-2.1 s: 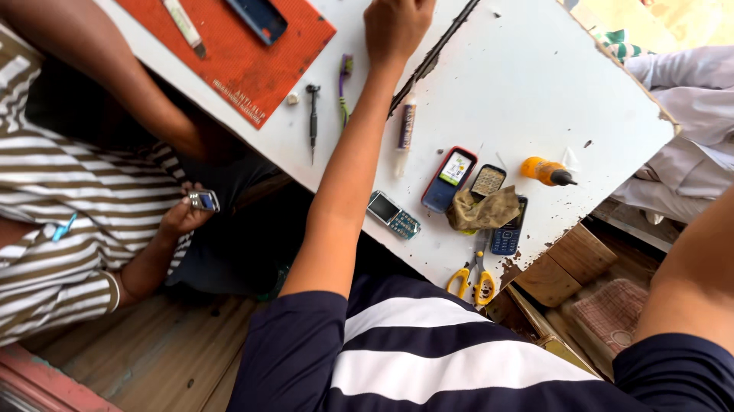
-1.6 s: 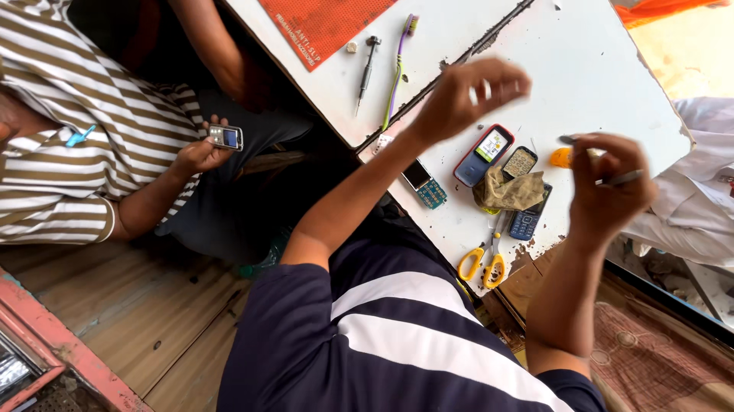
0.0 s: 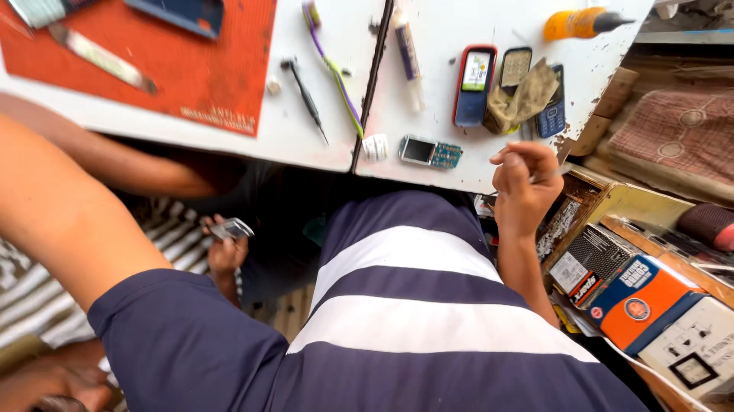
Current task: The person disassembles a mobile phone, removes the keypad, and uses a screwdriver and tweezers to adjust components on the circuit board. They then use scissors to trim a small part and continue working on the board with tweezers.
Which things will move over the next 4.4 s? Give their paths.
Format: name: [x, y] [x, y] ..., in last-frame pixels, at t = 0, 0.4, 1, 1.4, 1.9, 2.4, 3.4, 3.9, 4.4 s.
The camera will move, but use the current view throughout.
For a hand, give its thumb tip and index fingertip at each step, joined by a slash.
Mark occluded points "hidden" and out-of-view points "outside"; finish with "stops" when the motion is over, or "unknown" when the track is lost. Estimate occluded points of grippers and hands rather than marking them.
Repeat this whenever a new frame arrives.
teal phone circuit board with screen: [430, 152] [430, 152] [430, 152] [430, 152] [430, 152] [430, 152] [430, 152] [430, 152] [428, 103]
metal tweezers: hidden hidden [507, 179] [435, 128] [478, 117] [462, 143] [507, 137] [500, 130] [490, 149]
white keypad dome sheet: [375, 147] [375, 147] [352, 100] [371, 112] [431, 131] [442, 124] [389, 80] [398, 72] [398, 72]
right hand: [507, 158]/[509, 150] [484, 194]/[472, 187] [483, 176]/[472, 169] [424, 131]/[422, 118] [446, 124]/[451, 116] [450, 136]/[452, 125] [487, 140]/[487, 141] [477, 148]/[477, 149] [467, 153]/[468, 154]

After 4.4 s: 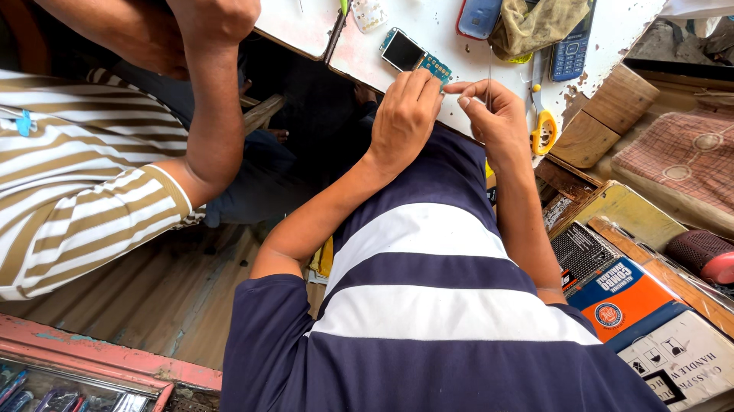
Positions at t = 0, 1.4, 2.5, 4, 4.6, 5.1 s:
teal phone circuit board with screen: [416, 61] [432, 53] [432, 59] [442, 64] [443, 62] [447, 56]
metal tweezers: [489, 92] [464, 72] [472, 67] [459, 105] [458, 103] [485, 73]
left hand: [439, 95]/[435, 87] [438, 90]/[432, 86] [440, 88]/[433, 87] [435, 106]/[433, 94] [437, 105]/[434, 93] [390, 59]/[382, 45]
right hand: [463, 100]/[464, 101] [448, 87]/[455, 83] [449, 81]/[460, 86] [459, 106]/[451, 88] [462, 104]/[449, 80] [492, 99]/[493, 77]

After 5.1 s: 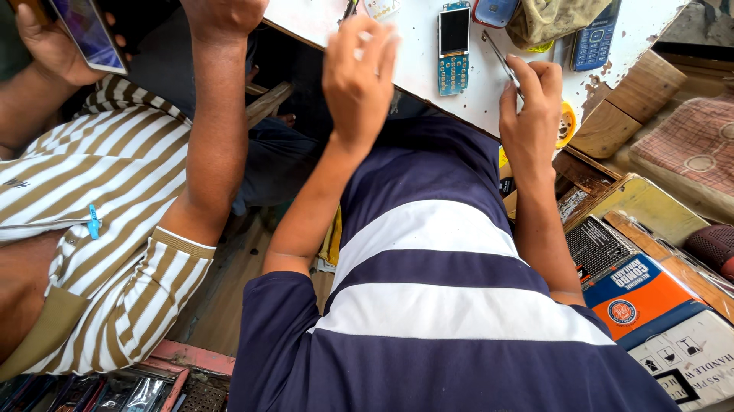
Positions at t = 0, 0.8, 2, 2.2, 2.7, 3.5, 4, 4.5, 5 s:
metal tweezers: [502, 59] [526, 69] stops
white keypad dome sheet: [382, 6] [437, 47] [436, 57] [433, 58] [436, 40] [443, 8] stops
left hand: [401, 46]/[392, 31] [433, 64]/[422, 36] [427, 72]/[400, 52] [430, 77]/[406, 60] [402, 53]/[391, 43] [407, 47]/[408, 29] [424, 63]/[431, 47] [465, 71]/[463, 62] [466, 60]/[460, 57]
right hand: [509, 86]/[511, 62] [439, 55]/[451, 22] [439, 70]/[444, 58] [442, 72]/[447, 60] [468, 58]/[470, 51] [485, 117]/[482, 114] [490, 112]/[488, 110] [473, 121]/[477, 115] [480, 114]/[484, 109]

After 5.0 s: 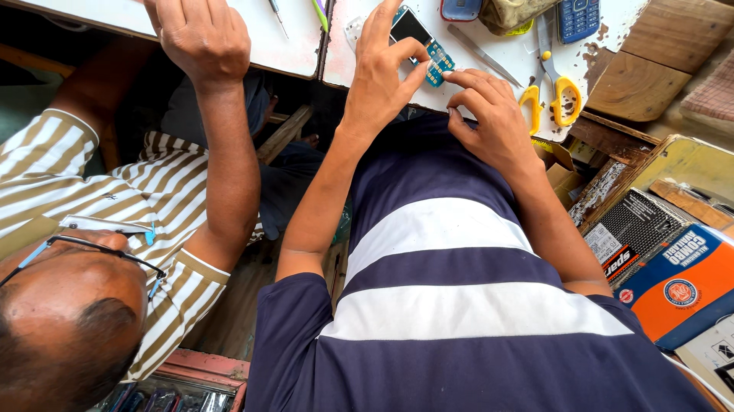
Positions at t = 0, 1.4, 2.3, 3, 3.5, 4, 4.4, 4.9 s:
teal phone circuit board with screen: [422, 46] [422, 47] [420, 55] [418, 58] stops
left hand: [427, 64]/[420, 62] [429, 58]/[419, 60] [434, 64]/[426, 63] [440, 70]/[430, 66] [438, 88]/[435, 67] [437, 76]/[437, 64] [440, 90]/[432, 69] [440, 86]/[432, 74]

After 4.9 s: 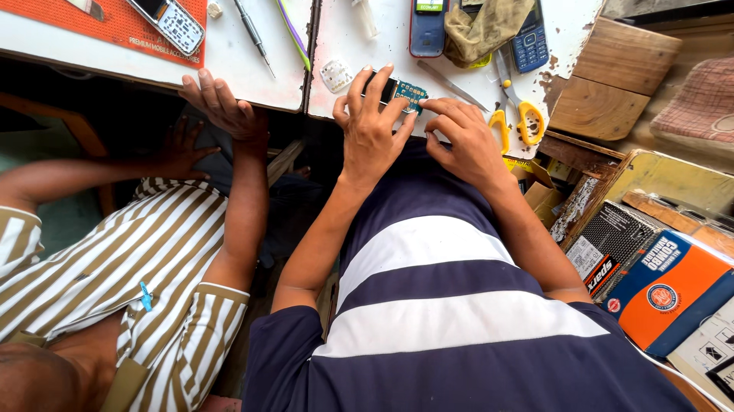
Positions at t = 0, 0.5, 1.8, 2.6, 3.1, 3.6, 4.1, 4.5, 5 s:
left hand: [412, 115]/[405, 105] [412, 110]/[409, 109] [417, 112]/[411, 102] [409, 105]/[404, 91] [409, 103]/[409, 94] [406, 100]/[401, 96] stops
right hand: [430, 136]/[432, 131] [431, 136]/[433, 130] [432, 134]/[435, 128] [432, 135]/[435, 129] [432, 136]/[435, 131] [432, 136]/[436, 131] [428, 116]/[430, 107] [421, 110]/[424, 101] [419, 113]/[425, 101]

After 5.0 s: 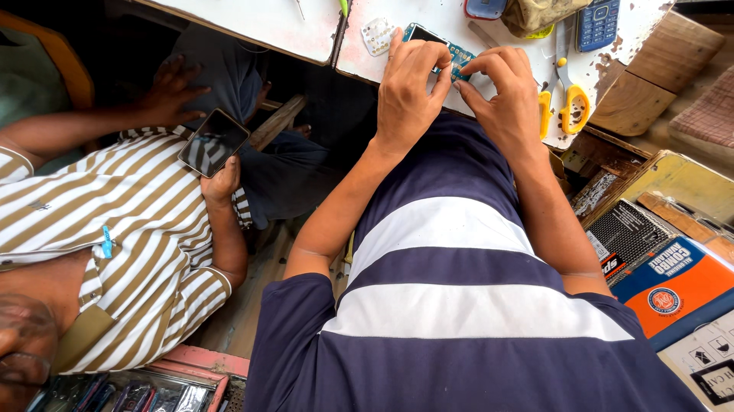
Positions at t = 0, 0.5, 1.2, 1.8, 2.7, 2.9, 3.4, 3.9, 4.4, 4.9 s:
metal tweezers: [484, 35] [484, 35] [484, 35] [484, 35] [534, 61] [524, 91] [498, 100] [506, 96] [507, 95] hidden
right hand: [459, 85]/[468, 73] [458, 82]/[465, 73] [459, 79]/[485, 65] [462, 78]/[467, 66] [527, 89]/[534, 66] [508, 93]/[519, 80] [476, 95]/[482, 86] stops

